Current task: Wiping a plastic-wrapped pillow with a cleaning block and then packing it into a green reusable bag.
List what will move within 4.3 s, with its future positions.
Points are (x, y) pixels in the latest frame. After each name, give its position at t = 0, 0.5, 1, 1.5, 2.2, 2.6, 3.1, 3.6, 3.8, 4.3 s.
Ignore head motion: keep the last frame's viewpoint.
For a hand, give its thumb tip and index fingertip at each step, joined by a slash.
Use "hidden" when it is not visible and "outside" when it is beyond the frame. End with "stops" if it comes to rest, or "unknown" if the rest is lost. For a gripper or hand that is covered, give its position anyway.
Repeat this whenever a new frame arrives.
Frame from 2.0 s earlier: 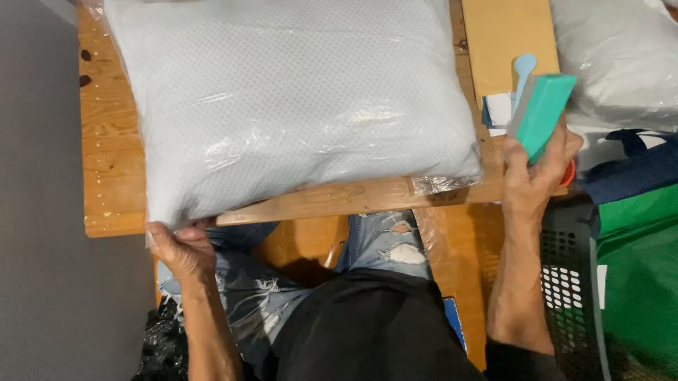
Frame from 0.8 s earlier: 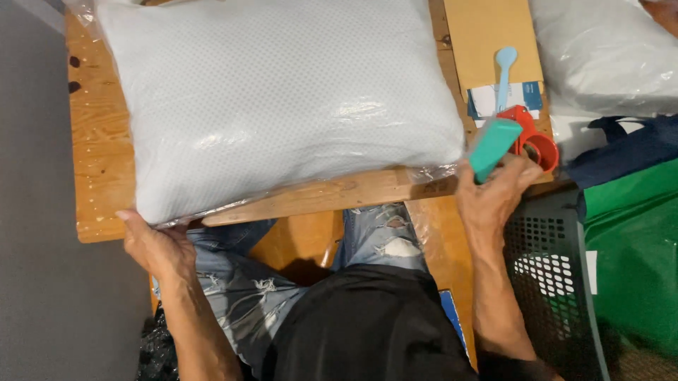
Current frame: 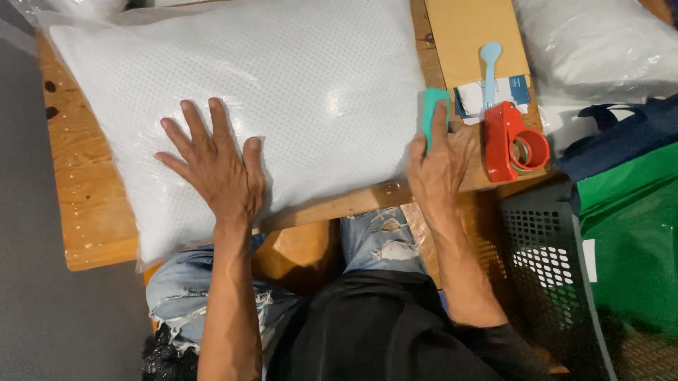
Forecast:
teal cleaning block: (434, 119) (281, 99) (418, 59) (249, 82) (429, 9) (259, 24) outside outside outside outside
left hand: (253, 139)/(209, 102) (219, 90)/(180, 55) (258, 108)/(198, 73) (250, 115)/(196, 80) (256, 116)/(195, 84) (255, 119)/(195, 86) (257, 120)/(197, 87) (261, 126)/(199, 93) (260, 128)/(200, 96) (259, 131)/(200, 100)
right hand: (424, 137)/(445, 100) (284, 136)/(278, 90) (424, 75)/(428, 48) (268, 110)/(241, 78) (422, 27)/(428, 3) (287, 58)/(261, 27) outside outside outside outside

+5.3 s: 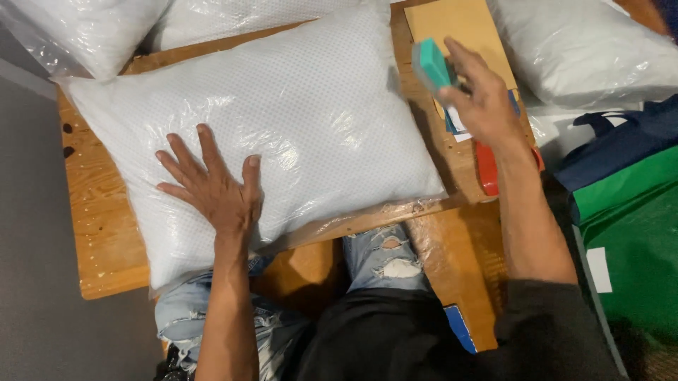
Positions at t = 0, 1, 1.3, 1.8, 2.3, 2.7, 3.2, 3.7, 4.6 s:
teal cleaning block: (434, 68) (293, 193) (444, 170) (372, 196) (431, 168) (442, 176) (271, 157) (198, 117) (222, 166)
left hand: (251, 154)/(199, 129) (247, 152)/(200, 124) (249, 148)/(201, 121) (248, 152)/(200, 123) (245, 149)/(196, 122) (237, 156)/(181, 138) (276, 160)/(230, 131) (217, 125)/(188, 93) (244, 179)/(205, 147)
right hand: (444, 90)/(450, 38) (304, 213)/(305, 180) (426, 180)/(460, 170) (365, 203)/(384, 191) (422, 181)/(439, 170) (434, 186)/(458, 163) (333, 154)/(323, 128) (334, 95)/(323, 74) (333, 97)/(324, 76)

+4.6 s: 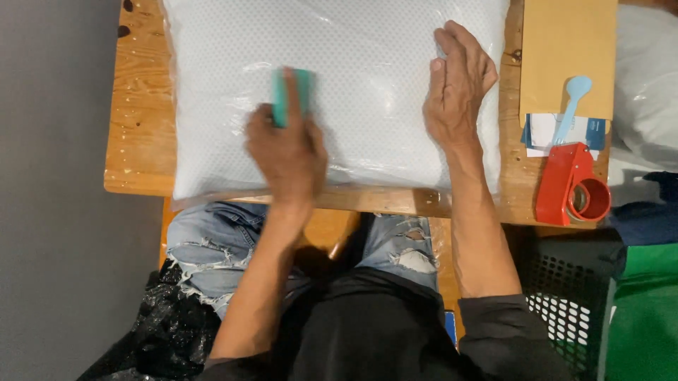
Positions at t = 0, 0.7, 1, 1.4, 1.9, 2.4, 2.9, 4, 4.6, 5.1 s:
teal cleaning block: (291, 98) (369, 134) (285, 124) (140, 155) (271, 155) (290, 171) (160, 185) (146, 8) outside outside
left hand: (307, 120)/(285, 72) (379, 153)/(374, 118) (299, 140)/(274, 109) (147, 161)/(102, 148) (296, 169)/(259, 142) (313, 186)/(268, 163) (179, 182)/(132, 186) (154, 21)/(125, 1) outside outside

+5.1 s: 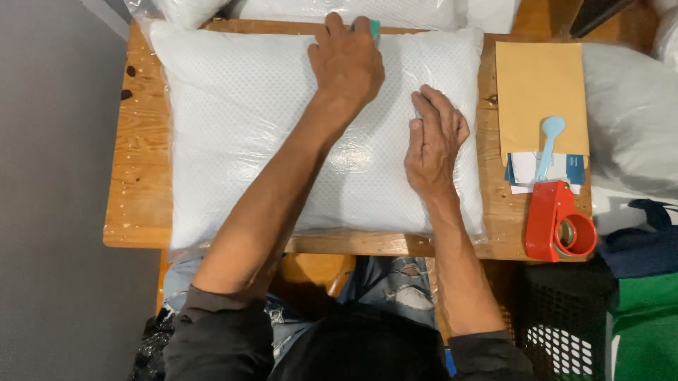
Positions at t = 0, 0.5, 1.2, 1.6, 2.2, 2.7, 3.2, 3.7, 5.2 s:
teal cleaning block: (371, 30) (261, 26) (114, 22) (171, 112) (207, 258) (167, 247) (162, 160) (176, 94) (397, 215)
left hand: (367, 53)/(361, 31) (209, 10)/(214, 20) (109, 38)/(111, 47) (166, 122)/(162, 95) (216, 266)/(184, 259) (184, 246)/(150, 249) (165, 174)/(145, 150) (174, 107)/(169, 90) (406, 216)/(404, 159)
right hand: (420, 121)/(413, 96) (420, 122)/(413, 98) (421, 124)/(413, 101) (416, 122)/(411, 99) (417, 125)/(411, 101) (418, 127)/(412, 101) (417, 124)/(411, 100) (415, 122)/(410, 97) (410, 224)/(407, 196)

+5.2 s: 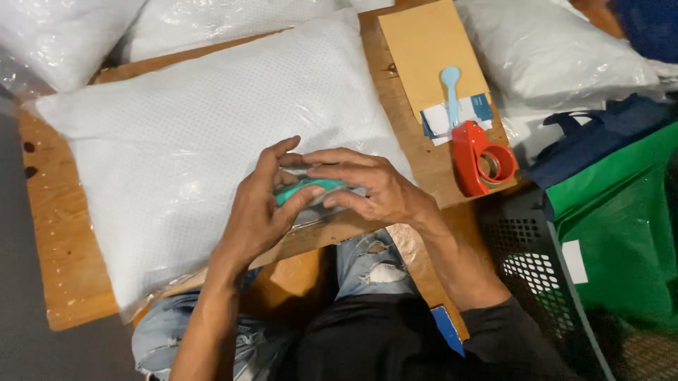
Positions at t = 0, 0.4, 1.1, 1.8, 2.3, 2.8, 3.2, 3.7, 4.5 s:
teal cleaning block: (312, 194) (403, 68) (427, 70) stops
plastic-wrapped white pillow: (228, 159) (228, 159) (244, 143) (255, 159) (290, 144) stops
green reusable bag: (625, 238) (625, 238) (625, 238) (625, 238) (625, 238) (628, 256) (639, 256) (628, 287) (523, 304)
left hand: (316, 191)/(299, 140) (292, 158)/(254, 103) (161, 171)/(82, 156) (122, 239)/(128, 231) unknown
right hand: (326, 198)/(310, 173) (406, 83)/(411, 62) (396, 126)/(384, 135) (410, 161)/(397, 153) (481, 236)/(494, 212) (561, 227)/(570, 238) (629, 257)/(613, 273) (509, 306)/(519, 324) (572, 303)/(568, 270)

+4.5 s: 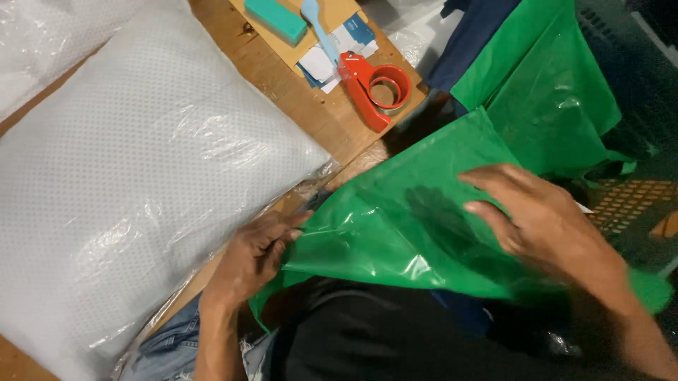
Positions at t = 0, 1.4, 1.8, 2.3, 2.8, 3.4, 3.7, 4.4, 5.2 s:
green reusable bag: (434, 228) (99, 207) (99, 217) (98, 218) (112, 186) (100, 199) (98, 204) (73, 191) (42, 205)
left hand: (292, 236)/(309, 220) outside outside outside outside (127, 274)/(125, 282) (193, 271)/(139, 247) (93, 221)/(92, 211) (68, 228)/(84, 217)
right hand: (471, 210)/(460, 178) (26, 110)/outside (188, 224)/(130, 168) (240, 93)/(268, 94) (223, 31)/outside (204, 217)/(196, 188) (209, 252)/(180, 227) (179, 205)/(175, 181) (206, 248)/(203, 250)

